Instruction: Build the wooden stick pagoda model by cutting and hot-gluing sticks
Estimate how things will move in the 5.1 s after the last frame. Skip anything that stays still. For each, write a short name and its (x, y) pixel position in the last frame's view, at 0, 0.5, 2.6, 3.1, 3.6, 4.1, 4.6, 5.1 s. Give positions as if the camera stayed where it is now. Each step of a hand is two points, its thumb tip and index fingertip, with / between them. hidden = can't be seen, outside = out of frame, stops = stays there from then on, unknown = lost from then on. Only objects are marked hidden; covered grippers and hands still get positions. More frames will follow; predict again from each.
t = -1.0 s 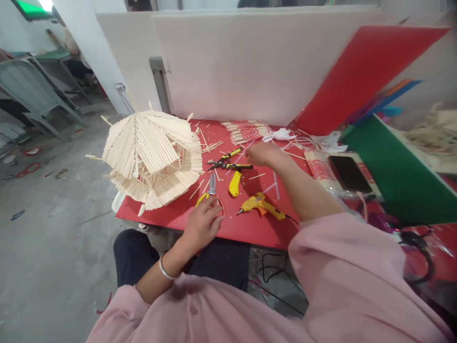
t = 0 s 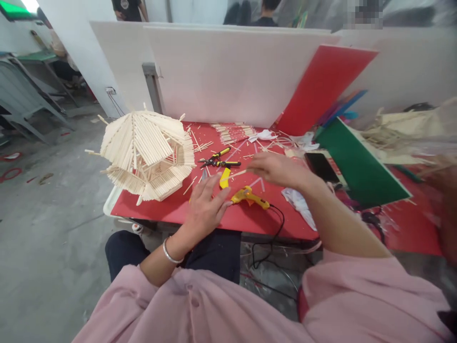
black and yellow snips: (217, 161) (217, 161) hidden (183, 152) (179, 147) (180, 148) (180, 148) (184, 153)
thin wooden stick: hidden (186, 200) (146, 172) (147, 174) (147, 172) (148, 172) (153, 176) (151, 181)
left hand: (227, 200)/(227, 195) (190, 211)/(193, 216) (155, 178)/(158, 185) (154, 178)/(159, 185) (154, 176)/(158, 183) (154, 176)/(160, 182) (151, 169)/(156, 173) (150, 170)/(156, 178)

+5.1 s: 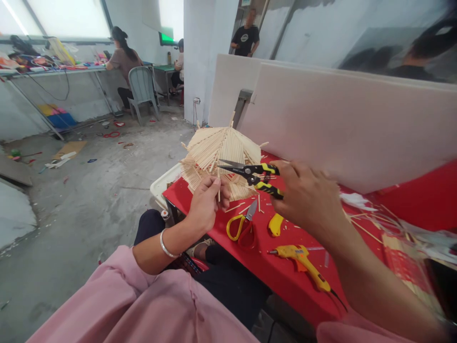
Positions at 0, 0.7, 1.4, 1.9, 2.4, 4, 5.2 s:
black and yellow snips: (253, 174) (283, 240) (284, 244) (286, 258) (277, 251) (263, 201) (263, 201)
yellow hot glue gun: (298, 257) (298, 257) (298, 257) (298, 257) (298, 257) (353, 236) (250, 136)
thin wooden stick: (218, 185) (273, 215) (273, 218) (263, 224) (246, 215) (220, 186) (214, 165)
left hand: (222, 176)/(223, 184) (265, 223)/(263, 233) (280, 225)/(268, 236) (268, 227)/(260, 238) (249, 218)/(253, 205) (225, 192)/(220, 197) (220, 178)/(218, 177)
right hand: (277, 190)/(272, 167) (293, 262)/(286, 230) (292, 267)/(285, 240) (289, 294)/(276, 276) (292, 296)/(265, 269) (332, 247)/(337, 248) (260, 146)/(264, 132)

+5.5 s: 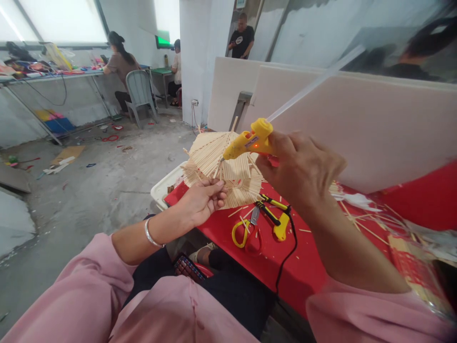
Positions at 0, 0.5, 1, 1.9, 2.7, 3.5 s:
yellow hot glue gun: (251, 141) (252, 149) (260, 146) (251, 148) stops

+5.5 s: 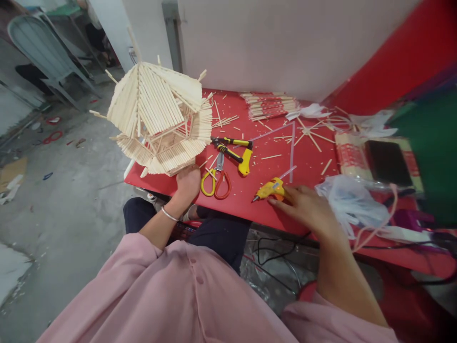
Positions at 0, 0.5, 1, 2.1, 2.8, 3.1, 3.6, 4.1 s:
black and yellow snips: (228, 147) (228, 147) (228, 147) (228, 147) (228, 147) (228, 147) (222, 147) (241, 136)
yellow hot glue gun: hidden (270, 189) (264, 189) (239, 270) (270, 192) (267, 194) (262, 192) (262, 192)
thin wooden stick: hidden hidden (220, 153) hidden (154, 187) (177, 190) (181, 190) (153, 156)
left hand: (194, 171)/(197, 173) (218, 163)/(217, 160) (218, 165)/(220, 166) unknown

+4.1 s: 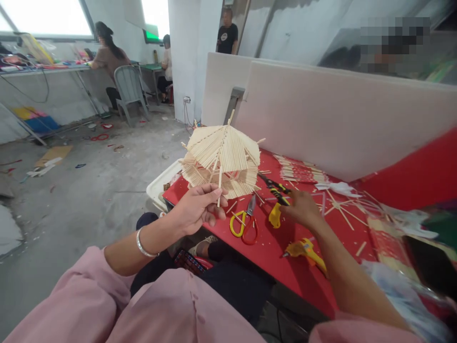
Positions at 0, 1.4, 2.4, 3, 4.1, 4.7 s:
black and yellow snips: (276, 190) (252, 176) (253, 174) (261, 202) (293, 252) (291, 259)
thin wooden stick: (220, 186) (219, 178) (220, 178) (226, 189) (286, 222) (274, 225)
left hand: (224, 190)/(223, 193) (221, 182)/(222, 182) (219, 178)/(225, 176) (229, 189)/(230, 192) (285, 232)/(269, 239) (268, 228)/(267, 237)
right hand: (280, 203)/(283, 195) (271, 187)/(263, 165) (272, 185)/(263, 164) (268, 220)/(261, 187) (292, 278)/(287, 242) (291, 299)/(276, 271)

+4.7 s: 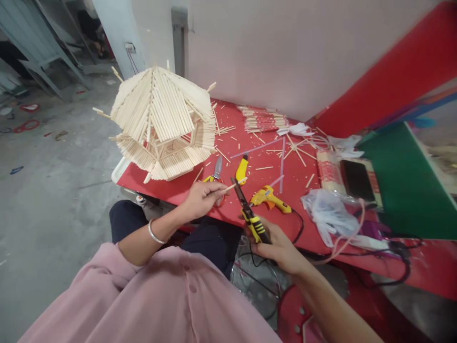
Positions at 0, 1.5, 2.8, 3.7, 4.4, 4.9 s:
black and yellow snips: (250, 215) hidden (222, 152) stops
scissors with yellow and red handles: (216, 177) (216, 177) (218, 184) (224, 225) (224, 233) (223, 230)
thin wooden stick: (234, 186) (201, 189) (207, 185) (200, 203) (202, 209) (200, 208)
left hand: (228, 191)/(228, 200) (206, 189)/(206, 189) (207, 185)/(207, 192) (205, 202)/(205, 213) (209, 207)/(202, 220) (208, 207)/(204, 216)

